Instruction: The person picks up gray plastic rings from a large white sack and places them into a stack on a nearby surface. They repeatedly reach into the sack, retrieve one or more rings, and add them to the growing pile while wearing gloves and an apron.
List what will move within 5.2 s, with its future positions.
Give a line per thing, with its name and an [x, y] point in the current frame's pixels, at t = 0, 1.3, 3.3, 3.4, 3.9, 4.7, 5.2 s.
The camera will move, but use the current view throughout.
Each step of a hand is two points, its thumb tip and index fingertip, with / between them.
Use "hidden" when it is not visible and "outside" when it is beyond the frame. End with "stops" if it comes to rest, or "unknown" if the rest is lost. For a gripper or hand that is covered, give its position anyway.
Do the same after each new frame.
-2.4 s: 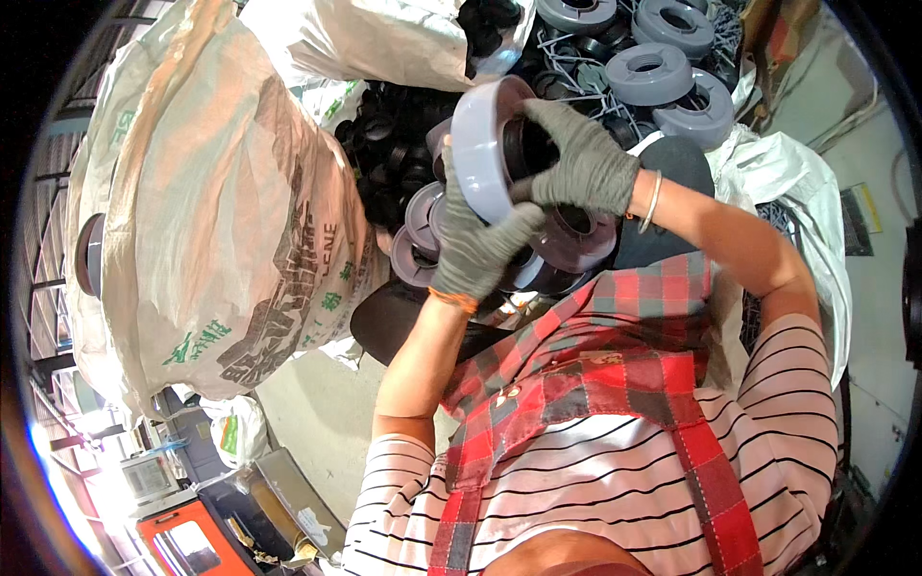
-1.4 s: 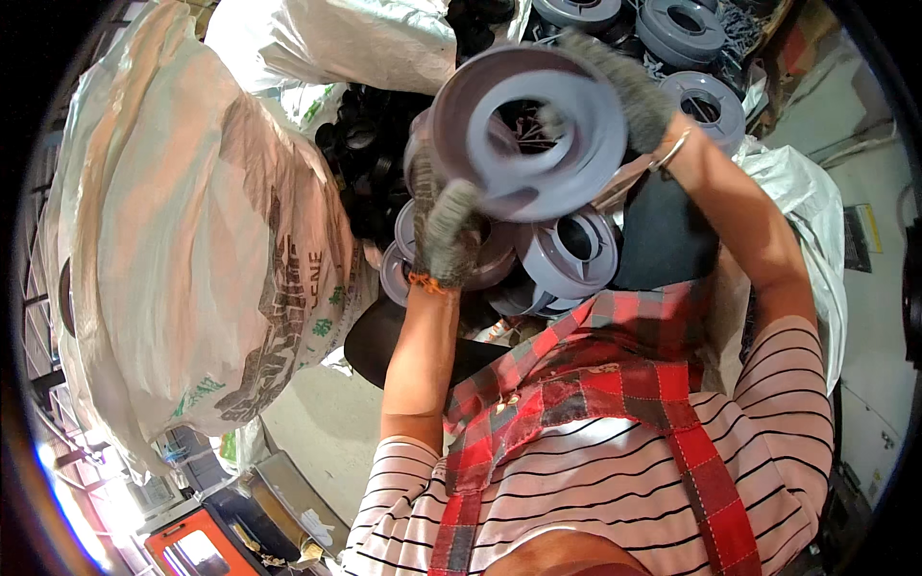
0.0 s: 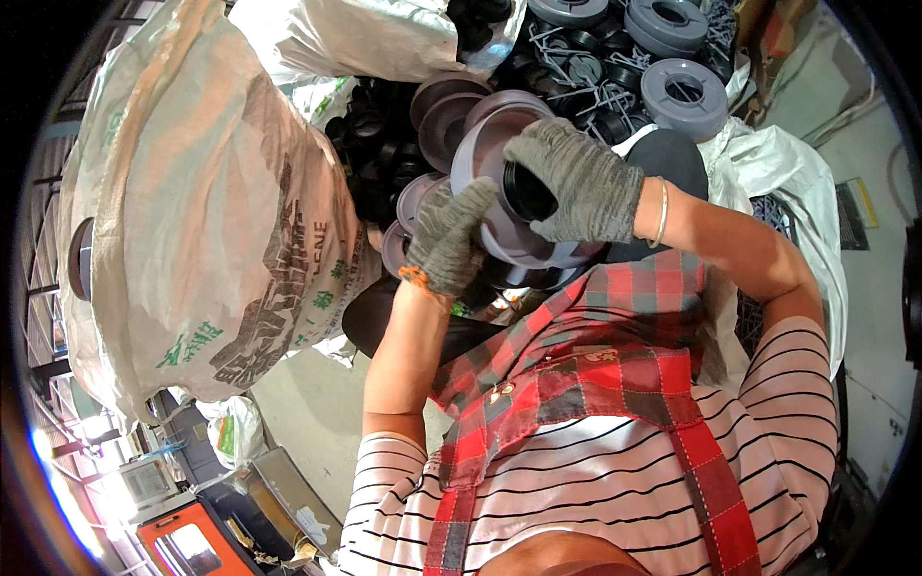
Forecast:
gray plastic ring: [516, 184] hidden hidden hidden [531, 115] stops
gray plastic ring: [684, 98] [544, 127] [498, 109] [484, 106] [397, 151] stops
gray plastic ring: [668, 24] [668, 24] [668, 24] [668, 24] [656, 9] [496, 140] [503, 163]
black threaded cap: hidden hidden hidden hidden hidden [507, 131] [518, 169]
left hand: [489, 187]/[500, 167] [498, 136]/[503, 124] [521, 179]/[493, 119] [506, 173]/[481, 115] [524, 163]/[501, 122] [476, 163]/[484, 153] [477, 183]/[486, 167]
right hand: [543, 206]/[513, 143] [592, 66]/[576, 39] [554, 88]/[549, 60] [562, 71]/[562, 45] [635, 14]/outside [547, 153]/[541, 135] [537, 189]/[496, 128]

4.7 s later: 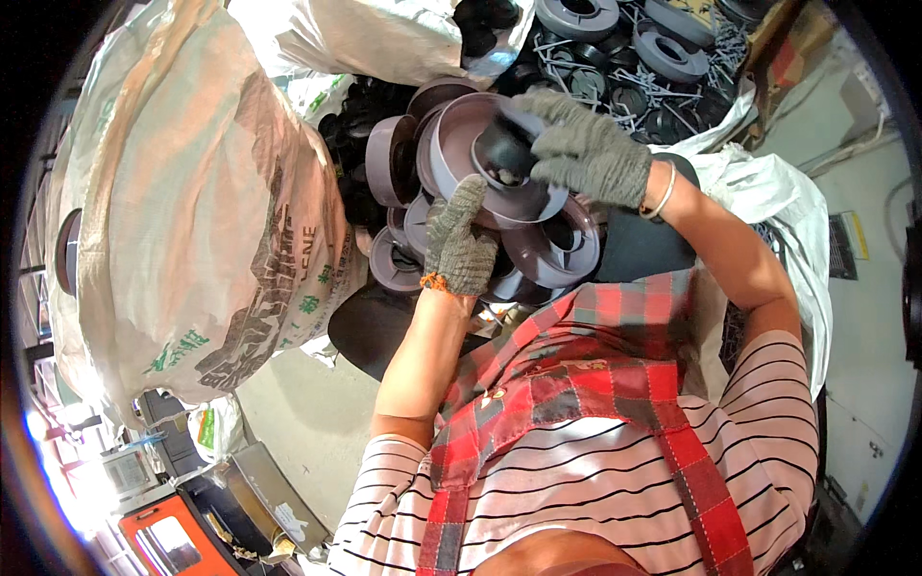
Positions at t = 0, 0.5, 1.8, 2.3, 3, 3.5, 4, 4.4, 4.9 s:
gray plastic ring: [494, 158] [500, 184] [441, 83] stops
gray plastic ring: [576, 14] [576, 14] [572, 13] [491, 90] [541, 143] [531, 206] [508, 150] [558, 175] [567, 186]
gray plastic ring: [670, 52] [670, 52] [670, 52] [670, 52] [670, 52] [670, 52] [670, 52] [671, 50] [534, 94]
black threaded cap: [506, 148] [515, 190] hidden hidden hidden hidden hidden hidden hidden
black threaded cap: hidden hidden hidden hidden [555, 138] [540, 213] [542, 150] hidden hidden
left hand: [472, 180]/[480, 169] [473, 204]/[482, 186] [470, 133]/[444, 87] [451, 113]/[466, 98] [503, 160]/[512, 140] [494, 200]/[506, 193] [548, 227]/[501, 158] [578, 241]/[584, 187] [518, 96]/[522, 95]
right hand: [544, 173]/[539, 155] [532, 210]/[495, 146] [553, 28]/[566, 3] [545, 42]/[549, 23] [554, 138]/[550, 104] [560, 224]/[514, 184] [530, 144]/[525, 133] [653, 66]/[657, 53] [643, 102]/[637, 92]

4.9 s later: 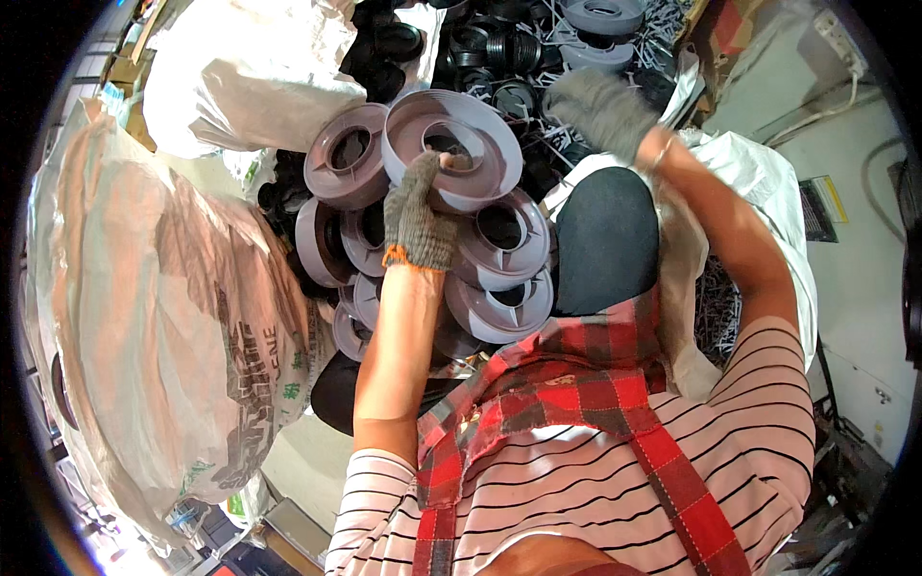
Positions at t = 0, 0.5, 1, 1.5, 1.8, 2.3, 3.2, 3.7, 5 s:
gray plastic ring: [451, 148] [453, 188] [440, 248] [459, 213] [454, 208] [374, 141] [349, 131] stops
gray plastic ring: [602, 13] [602, 13] [602, 13] [602, 13] [602, 13] [602, 13] [494, 118] [444, 185] [450, 245]
black threaded cap: hidden [490, 158] [457, 254] [509, 237] hidden hidden hidden hidden hidden
left hand: [435, 153]/[442, 145] [425, 215]/[431, 189] [412, 276]/[424, 255] [461, 310]/[422, 238] [452, 297]/[433, 229] [418, 209]/[362, 149] [469, 138]/[491, 134] [389, 205]/[409, 186] [411, 260]/[421, 233]
right hand: [583, 114]/[575, 101] [527, 183]/[521, 161] [487, 273]/[429, 218] [477, 221]/[431, 203] [461, 216]/[462, 176] [468, 104]/[471, 82] [531, 192]/[503, 162] [641, 98]/[640, 79] [487, 266]/[429, 229]

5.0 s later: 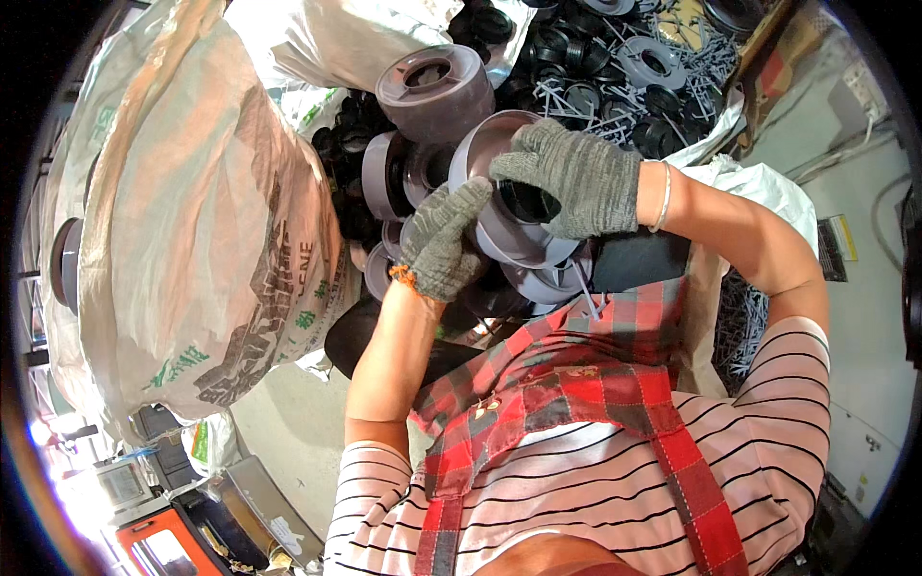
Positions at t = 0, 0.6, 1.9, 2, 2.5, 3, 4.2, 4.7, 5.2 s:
gray plastic ring: [449, 112] [449, 112] [449, 112] [449, 112] [449, 112] [449, 112] [449, 112] [455, 106] [444, 72]
gray plastic ring: [432, 84] [432, 84] [432, 84] [432, 84] [432, 84] [432, 84] [432, 84] [424, 70] [464, 34]
gray plastic ring: [516, 189] [517, 144] [401, 67] [401, 67] [401, 67] [401, 67] [401, 67] [397, 40] outside
gray plastic ring: [651, 62] [651, 62] [553, 126] [532, 142] [509, 186] [518, 218] [556, 227] [546, 200] [546, 200]
black threaded cap: hidden hidden [670, 115] [663, 121] [525, 186] [527, 238] hidden hidden hidden
left hand: [484, 187]/[492, 173] [522, 214]/[482, 135] [511, 163]/[512, 158] [502, 171]/[501, 164] [499, 221]/[496, 197] [485, 231]/[494, 219] [469, 238]/[463, 193] [397, 106]/[428, 96] [385, 52]/[407, 50]
right hand: [546, 213]/[504, 167] [534, 129]/[511, 122] [632, 119]/[623, 92] [631, 127]/[622, 104] [526, 219]/[536, 150] [550, 245]/[504, 201] [561, 205]/[522, 189] [393, 33]/[400, 11] [560, 41]/[551, 9]

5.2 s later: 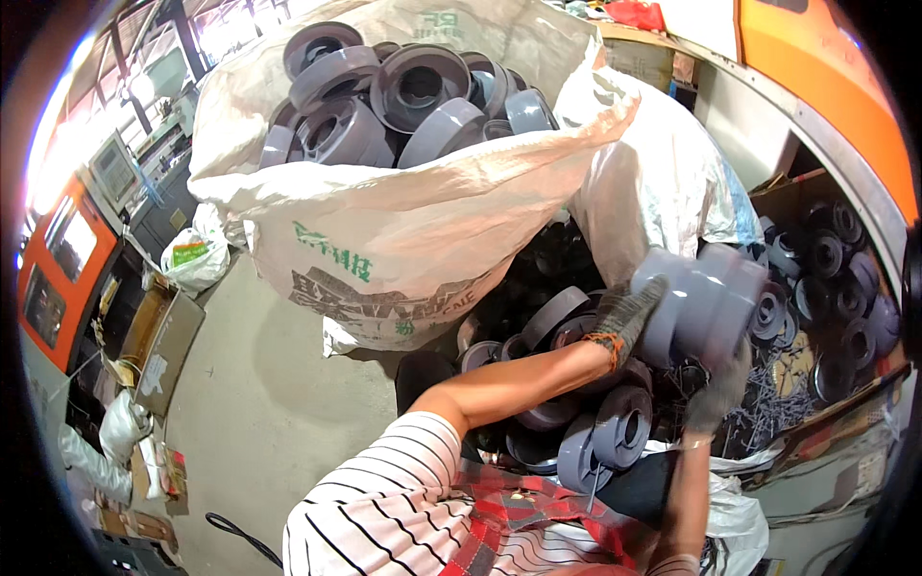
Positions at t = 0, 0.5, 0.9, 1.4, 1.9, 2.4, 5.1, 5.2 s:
gray plastic ring: [555, 318] [555, 318] [555, 318] [555, 318] [527, 297] [548, 380] hidden hidden
large white printed sack: [396, 216] [396, 216] [415, 250] [394, 214] [394, 214] [394, 214] [373, 243] [363, 250]
left hand: [669, 276]/[670, 279] [419, 98]/[407, 25] [377, 222]/[387, 167] [534, 346]/[530, 291] [518, 303]/[511, 296] [506, 367]/[519, 372] [229, 181]/[242, 157] [223, 173]/[235, 151]
right hand: [735, 356]/[745, 330] [534, 64]/[540, 12] [586, 279]/[583, 258] [620, 350]/[648, 347] [620, 320]/[644, 304] [621, 306]/[629, 310] [550, 86]/[568, 97] [515, 81]/[534, 82]

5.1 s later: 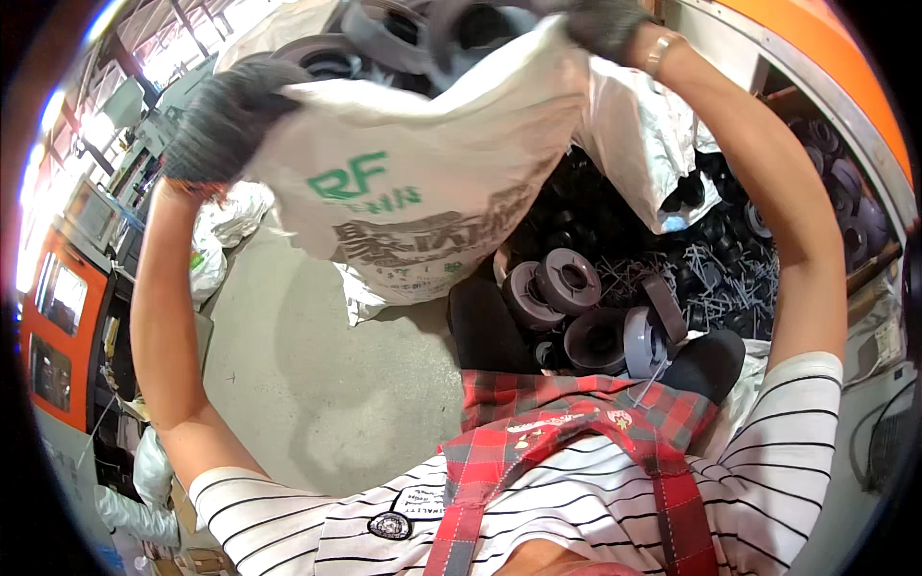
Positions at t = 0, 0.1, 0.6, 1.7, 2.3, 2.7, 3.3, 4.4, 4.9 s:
gray plastic ring: [664, 307] [664, 307] [664, 307] [668, 319] [690, 307] [701, 313] hidden hidden hidden
gray plastic ring: [641, 343] [641, 343] [641, 343] [640, 331] [666, 317] [676, 321] hidden hidden hidden
gray plastic ring: [569, 279] [569, 279] [569, 279] [569, 279] [587, 311] [603, 302] [805, 168] hidden hidden
gray plastic ring: [532, 295] [532, 295] [532, 295] [547, 309] [598, 338] [626, 330] hidden hidden hidden
large white printed sack: [411, 180] [400, 189] [455, 205] [443, 162] [443, 162] [443, 162] [443, 162] [392, 174] [430, 154]
left hand: [293, 107]/[306, 83] [283, 102]/[296, 78] [456, 238]/[477, 204] [567, 277]/[560, 274] [567, 301]/[576, 308] [593, 310]/[616, 312] [739, 144]/[722, 85] [228, 93]/[239, 65] [219, 142]/[235, 101]
right hand: [580, 19]/[593, 28] [552, 15]/[566, 16] [687, 93]/[690, 78] [630, 369]/[667, 319] [657, 338]/[705, 303] [669, 337]/[718, 313] [832, 253]/[893, 250] [563, 3]/outside [646, 1]/[639, 1]

